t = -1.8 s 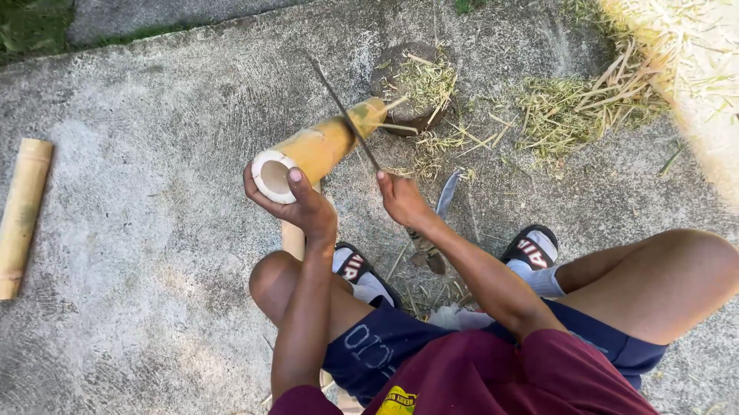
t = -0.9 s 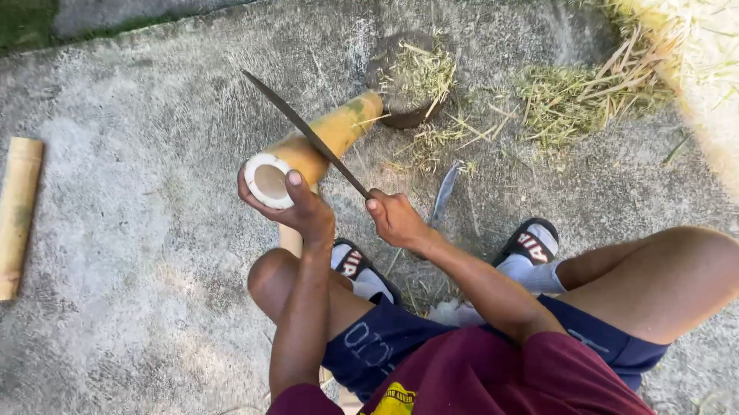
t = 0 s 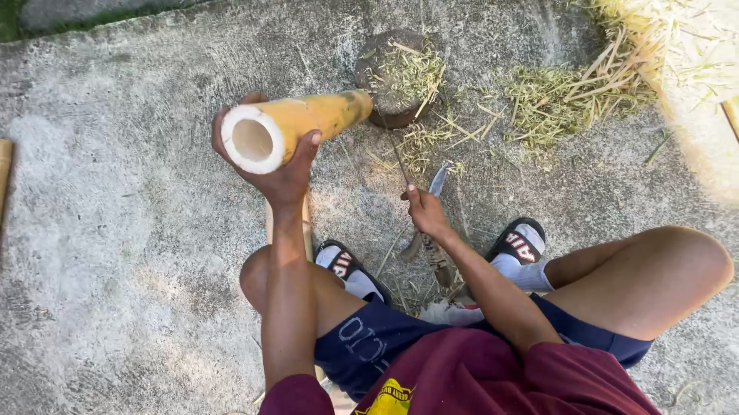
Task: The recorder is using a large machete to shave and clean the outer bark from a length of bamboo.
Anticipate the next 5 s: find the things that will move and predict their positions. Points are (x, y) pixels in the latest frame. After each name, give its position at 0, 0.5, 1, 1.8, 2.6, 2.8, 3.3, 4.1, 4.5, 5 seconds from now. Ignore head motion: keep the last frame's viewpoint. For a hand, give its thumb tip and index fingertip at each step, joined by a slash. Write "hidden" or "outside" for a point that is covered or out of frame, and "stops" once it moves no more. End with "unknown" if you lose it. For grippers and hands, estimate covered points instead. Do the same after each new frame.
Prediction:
thick yellow bamboo tube: (300, 123) (273, 110) (301, 94) (305, 81) (346, 151) (345, 151) (339, 156) (342, 158) stops
long dark machete: (400, 161) (430, 136) (422, 137) (429, 141) (303, 131) (303, 145) (316, 140) (346, 123) (351, 132) (327, 143)
left hand: (317, 133)/(225, 111) (235, 97)/(181, 106) (329, 106)/(293, 81) (296, 104)/(208, 73) (340, 205)/(289, 160) (340, 210)/(288, 168) (335, 210)/(285, 164) (344, 215)/(301, 168) (346, 218)/(299, 176) (343, 208)/(291, 168)
right hand: (410, 186)/(404, 199) (433, 200)/(424, 193) (429, 194)/(425, 200) (442, 200)/(435, 208) (390, 216)/(390, 225) (386, 218)/(391, 224) (392, 207)/(395, 219) (397, 194)/(399, 205) (396, 187)/(399, 206) (389, 216)/(393, 221)

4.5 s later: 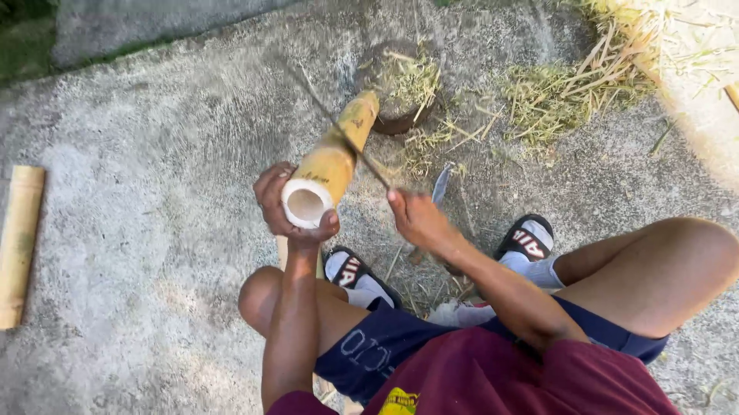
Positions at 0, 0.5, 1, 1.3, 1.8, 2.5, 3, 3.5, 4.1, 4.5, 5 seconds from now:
long dark machete: (343, 135) (319, 147) (323, 137) (328, 140) (322, 135) (340, 127) (319, 138) (293, 146) (297, 137) (280, 150) (339, 132)
left hand: (334, 217)/(287, 179) (331, 207)/(280, 171) (328, 202)/(276, 170) (325, 199)/(274, 168) (330, 207)/(267, 170) (319, 207)/(262, 175) (323, 198)/(260, 175) (322, 212)/(253, 172) (324, 213)/(260, 169) (330, 216)/(262, 174) (325, 217)/(260, 175)
right hand: (390, 186)/(395, 204) (382, 214)/(388, 219) (385, 201)/(391, 215) (388, 199)/(394, 214) (380, 203)/(385, 214) (383, 186)/(388, 203) (376, 207)/(382, 216) (372, 207)/(379, 214) (375, 209)/(380, 223) (370, 217)/(377, 226) (381, 190)/(386, 208)

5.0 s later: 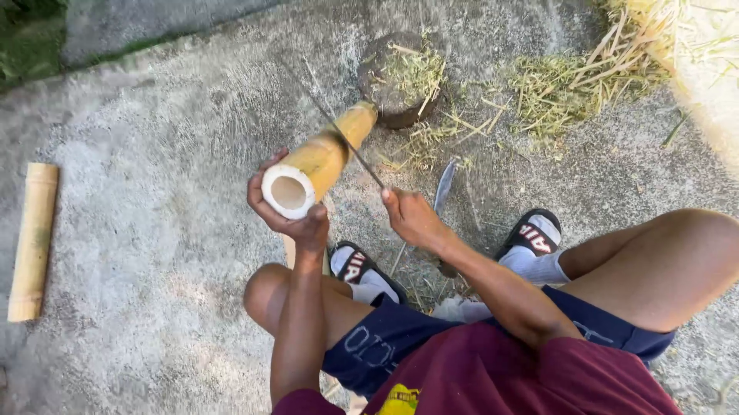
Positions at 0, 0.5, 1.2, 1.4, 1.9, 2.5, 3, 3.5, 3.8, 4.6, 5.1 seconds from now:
thick yellow bamboo tube: (318, 160) (320, 161) (315, 163) (317, 160) (314, 160) (317, 161) (318, 162) (332, 168) (331, 160) (309, 124) (316, 120)
long dark machete: (339, 131) (299, 151) (318, 145) (295, 155) (314, 137) (347, 132) (297, 150) (342, 145) (353, 134) (425, 163) (419, 185)
left hand: (325, 218)/(260, 178) (329, 220)/(259, 181) (315, 219)/(254, 182) (308, 210)/(253, 177) (298, 207)/(247, 174) (317, 209)/(255, 182) (324, 212)/(257, 179) (338, 202)/(284, 174) (328, 184)/(284, 160) (340, 124)/(298, 118) (343, 122)/(291, 107)
right hand: (383, 189)/(389, 206) (374, 212)/(380, 219) (376, 209)/(384, 220) (372, 213)/(379, 220) (375, 199)/(381, 211) (385, 191)/(392, 209) (375, 213)/(380, 225) (385, 200)/(394, 219) (401, 203)/(403, 220) (435, 200)/(439, 213) (430, 216)/(439, 234)

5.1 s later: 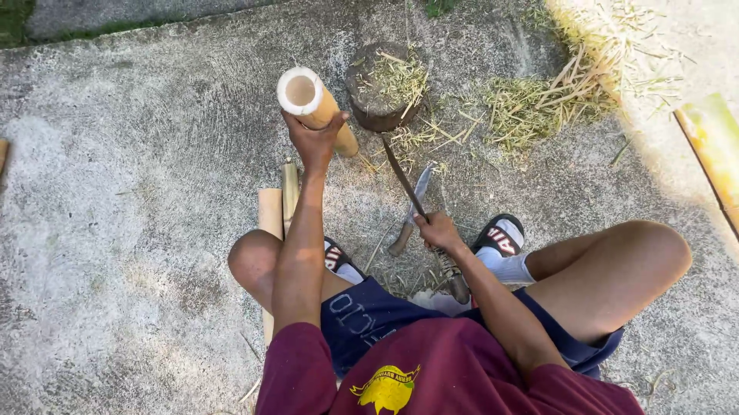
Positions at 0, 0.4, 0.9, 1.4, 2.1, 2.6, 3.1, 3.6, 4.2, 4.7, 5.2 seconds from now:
thick yellow bamboo tube: (318, 108) (309, 113) (283, 86) (275, 101) (275, 108) (277, 114) (285, 105) stops
long dark machete: (405, 184) (403, 191) (410, 185) (397, 135) (387, 119) (400, 114) (388, 112) (387, 112) (387, 112) (390, 118) (377, 112)
left hand: (345, 112)/(294, 93) (335, 110)/(289, 94) (303, 79)/(253, 69) (213, 95)/(158, 90) (230, 109)/(166, 93) (240, 125)/(193, 98) (251, 133)/(218, 106) (247, 141)/(216, 116) (258, 148)/(226, 119) (256, 145)/(224, 117) (248, 141)/(216, 114)
right hand: (415, 214)/(422, 233) (412, 219)/(421, 238) (416, 218)/(423, 234) (418, 186)/(421, 187) (411, 157)/(413, 172) (421, 154)/(424, 173) (401, 141)/(405, 164) (406, 139)/(415, 161) (402, 131)/(411, 156) (407, 145)/(414, 167) (402, 131)/(410, 158)

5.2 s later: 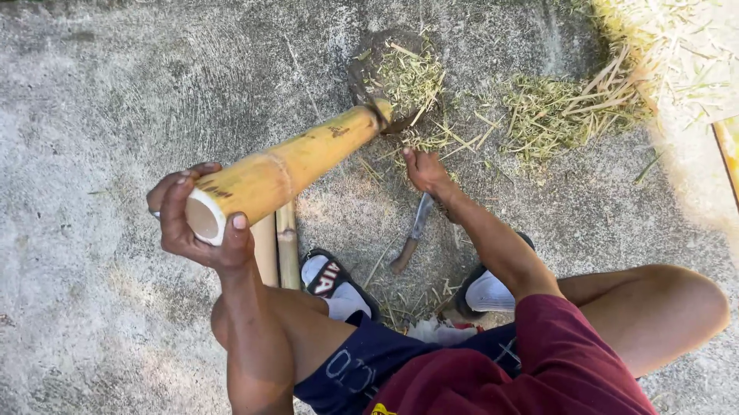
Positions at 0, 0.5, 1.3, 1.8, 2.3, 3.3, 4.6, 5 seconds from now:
thick yellow bamboo tube: (282, 172) (281, 172) (281, 181) (276, 169) (277, 161) (269, 167) stops
long dark machete: (380, 115) (388, 111) (393, 118) (374, 105) (400, 109) (390, 114) (377, 110) (392, 111)
left hand: (234, 222)/(188, 182) (241, 223)/(197, 182) (240, 220)/(197, 179) (225, 204)/(178, 170) (228, 203)/(181, 163) (216, 193)/(170, 161) (202, 181)/(159, 156) (205, 179)/(160, 156)

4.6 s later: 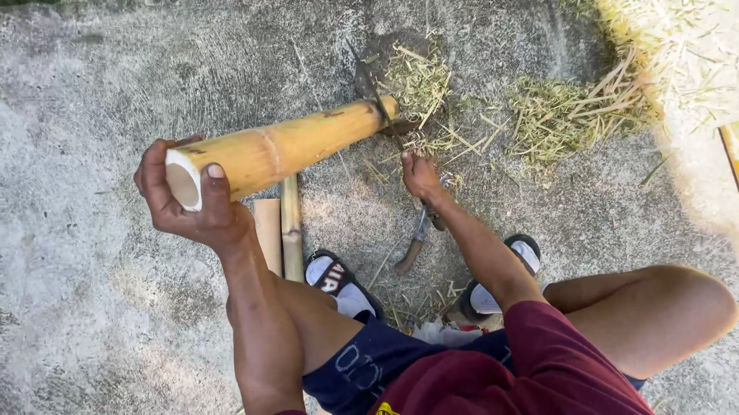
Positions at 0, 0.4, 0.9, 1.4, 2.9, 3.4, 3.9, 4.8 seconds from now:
long dark machete: (380, 106) (395, 107) (386, 101) (401, 102) (396, 104) (374, 98) (354, 99) (394, 103)
left hand: (210, 165)/(166, 140) (212, 163)/(168, 140) (211, 158)/(163, 136) (211, 154)/(162, 133) stops
right hand: (405, 151)/(408, 170) (410, 142)/(412, 170) (407, 138)/(410, 164) (415, 135)/(418, 159) (410, 142)/(411, 170) (401, 150)/(403, 163) (394, 150)/(394, 167) (407, 145)/(410, 163)

